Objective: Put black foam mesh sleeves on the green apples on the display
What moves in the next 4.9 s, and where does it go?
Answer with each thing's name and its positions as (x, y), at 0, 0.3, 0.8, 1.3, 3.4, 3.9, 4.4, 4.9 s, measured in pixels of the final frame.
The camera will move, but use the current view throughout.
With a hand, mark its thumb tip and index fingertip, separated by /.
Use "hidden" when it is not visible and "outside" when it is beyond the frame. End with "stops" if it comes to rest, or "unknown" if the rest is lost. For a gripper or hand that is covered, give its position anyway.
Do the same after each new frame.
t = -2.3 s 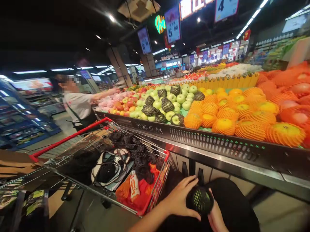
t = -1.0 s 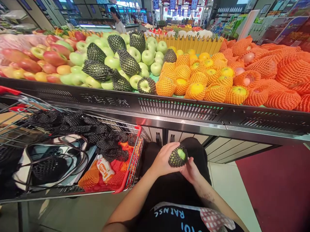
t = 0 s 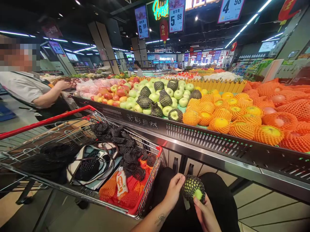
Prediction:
green apple: (195, 190) (195, 192) (194, 180) (189, 182) (184, 95) (178, 177) (182, 176) (176, 170)
black foam mesh sleeve: (193, 188) (196, 185) (195, 176) (191, 178) (184, 95) (178, 177) (182, 175) (176, 169)
left hand: (184, 176)/(184, 183) (187, 176)/(186, 185) (203, 194)/(190, 166) (199, 192)/(185, 168) (184, 105)/(186, 92) (174, 183)/(177, 167) (182, 185)/(180, 163) (181, 170)/(173, 164)
right hand: (194, 197)/(195, 183) (199, 194)/(196, 188) (206, 182)/(200, 175) (200, 178)/(197, 176) unknown

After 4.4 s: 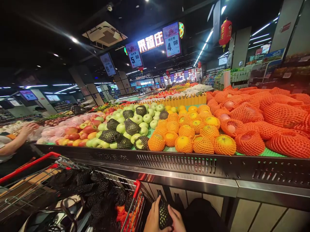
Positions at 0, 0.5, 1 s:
green apple: (164, 216) (156, 210) (157, 216)
black foam mesh sleeve: (164, 214) (156, 208) (157, 214)
left hand: (166, 230)/(161, 196) (161, 208)/(154, 201) unknown

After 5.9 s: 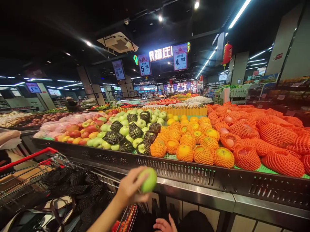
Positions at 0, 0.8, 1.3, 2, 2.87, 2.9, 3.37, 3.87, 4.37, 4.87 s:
green apple: (147, 180) (169, 224) (162, 216) outside (150, 222) (149, 223) (154, 207) (150, 231) outside outside
black foam mesh sleeve: hidden (94, 230) outside outside (126, 230) (127, 229) outside outside outside outside
left hand: (146, 188)/(150, 171) (94, 215)/(96, 210) (93, 212)/(92, 210) outside/(130, 231) (127, 210)/(130, 200) (127, 209)/(130, 201) outside/(127, 218) (140, 224)/(142, 223) (150, 229)/outside (149, 225)/(156, 223)

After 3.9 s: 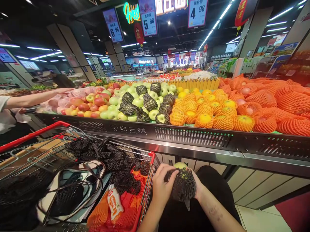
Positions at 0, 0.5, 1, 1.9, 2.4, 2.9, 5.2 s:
green apple: (182, 175) (181, 191) (181, 182) (170, 163) (163, 160) (166, 162) (150, 126)
black foam mesh sleeve: (182, 185) (181, 190) (181, 181) (170, 162) (162, 159) (164, 161) (152, 123)
left hand: (176, 170)/(176, 170) (174, 177)/(174, 183) (173, 174)/(176, 174) (180, 171)/(165, 152) (172, 163)/(155, 151) (168, 164)/(156, 154) (161, 124)/(142, 116)
right hand: (182, 167)/(179, 173) (183, 176)/(175, 181) (187, 175)/(184, 175) (177, 156)/(176, 155) (174, 159)/(178, 152) (155, 175)/(164, 146) unknown

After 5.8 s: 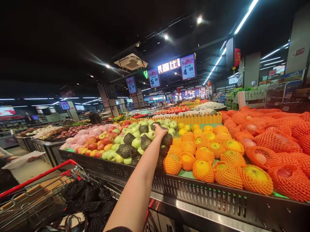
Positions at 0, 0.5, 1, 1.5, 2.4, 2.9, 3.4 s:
green apple: (156, 127) (156, 127) (162, 134) stops
black foam mesh sleeve: (156, 126) (156, 126) (162, 134) stops
left hand: (167, 130)/(159, 126) (169, 132)/(161, 128) (106, 200)/(95, 191) outside/(118, 228) outside outside outside

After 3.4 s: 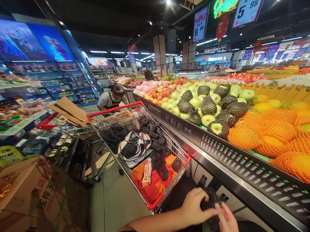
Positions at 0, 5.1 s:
black foam mesh sleeve: (212, 205) (203, 199)
left hand: (218, 214)/(209, 201) (199, 209)/(205, 188)

